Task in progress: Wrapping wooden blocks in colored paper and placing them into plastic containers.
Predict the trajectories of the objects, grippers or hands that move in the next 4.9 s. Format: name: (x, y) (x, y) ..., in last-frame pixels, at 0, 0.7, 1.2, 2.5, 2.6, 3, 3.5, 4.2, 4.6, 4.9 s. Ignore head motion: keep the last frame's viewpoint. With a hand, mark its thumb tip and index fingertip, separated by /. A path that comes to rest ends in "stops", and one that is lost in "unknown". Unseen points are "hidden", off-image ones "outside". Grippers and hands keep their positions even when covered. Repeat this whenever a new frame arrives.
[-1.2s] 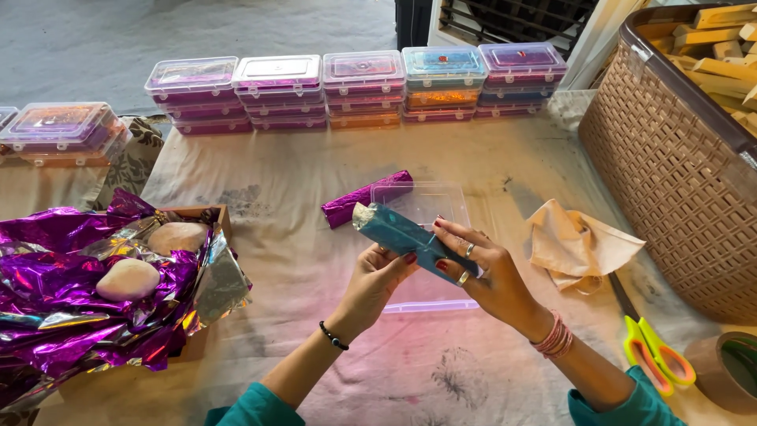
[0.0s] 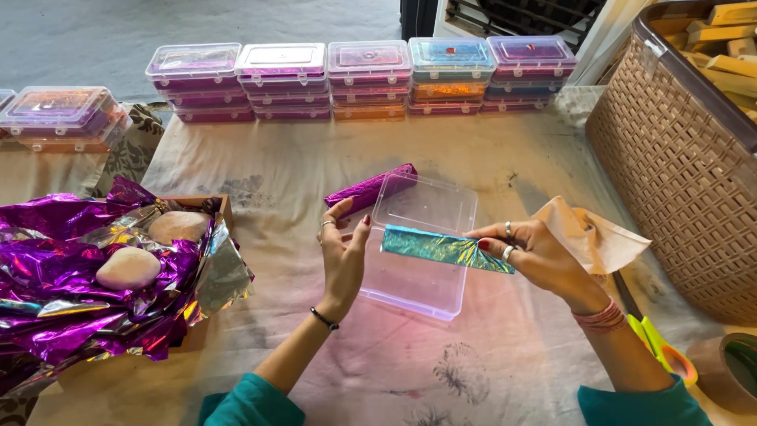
teal foil-wrapped block: (447, 250) (423, 290) (423, 291) (434, 300) (435, 301) (436, 288) stops
magenta foil-wrapped block: (370, 189) (370, 189) (370, 189) (370, 189) (370, 189) (370, 189) (377, 182) (364, 180) (405, 166) (469, 226)
clear plastic container with hinged lid: (418, 258) (427, 261) (428, 264) (435, 267) (436, 268) (432, 258) (443, 255) stops
left hand: (366, 217)/(353, 199) (381, 240)/(377, 214) (389, 238)/(376, 215) (426, 329)/(425, 284) (427, 327)/(424, 288) (438, 316)/(430, 268) (367, 205)/(362, 175) (346, 207)/(341, 180) (384, 201)/(378, 170) (425, 241)/(442, 207)
right hand: (484, 244)/(469, 238) (449, 281)/(438, 275) (451, 280)/(437, 273) (462, 318)/(447, 280) (464, 339)/(442, 286) (475, 313)/(455, 274) (481, 233)/(488, 214) (486, 233)/(489, 218) (502, 215)/(496, 206) (520, 204)/(463, 226)

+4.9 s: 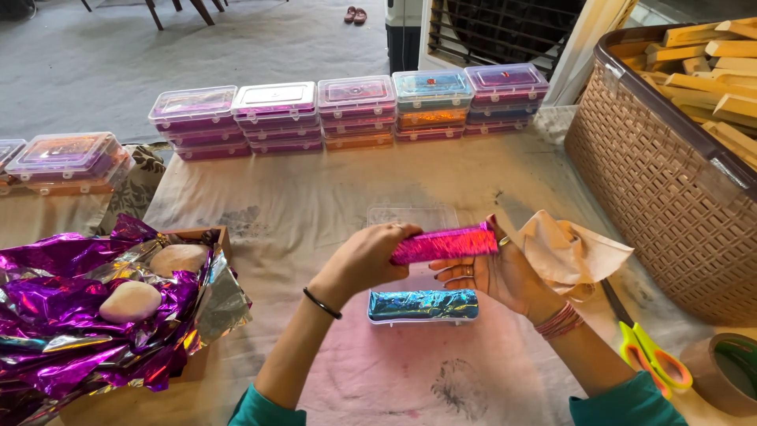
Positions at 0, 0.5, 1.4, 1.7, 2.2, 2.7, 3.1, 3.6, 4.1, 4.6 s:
teal foil-wrapped block: (422, 305) (422, 305) (422, 305) (422, 305) (422, 305) (422, 305) (422, 305) (408, 280) (398, 269) (396, 269)
magenta foil-wrapped block: (442, 245) (443, 251) (410, 276) (408, 274) (415, 271) (415, 271) (415, 271) (392, 258) (382, 251) (388, 249)
clear plastic container with hinged lid: (421, 278) (421, 278) (413, 271) (412, 268) (416, 266) (418, 283) (415, 284) (395, 270) (383, 260) (389, 259)
left hand: (403, 262)/(417, 229) (409, 244)/(429, 228) (377, 236)/(362, 225) (369, 233)/(363, 221) (361, 216)/(371, 222) (429, 313)/(422, 276) (430, 319)/(425, 275) (410, 302)/(407, 268) (398, 293)/(394, 265) (388, 288)/(396, 262)
right hand: (488, 221)/(439, 245) (467, 249)/(450, 239) (437, 268)/(427, 263) (436, 269)/(428, 261) (464, 241)/(466, 226) (491, 225)/(457, 239) (480, 229)/(454, 242) (431, 271)/(425, 249) (413, 297)/(404, 263) (414, 292)/(414, 261)

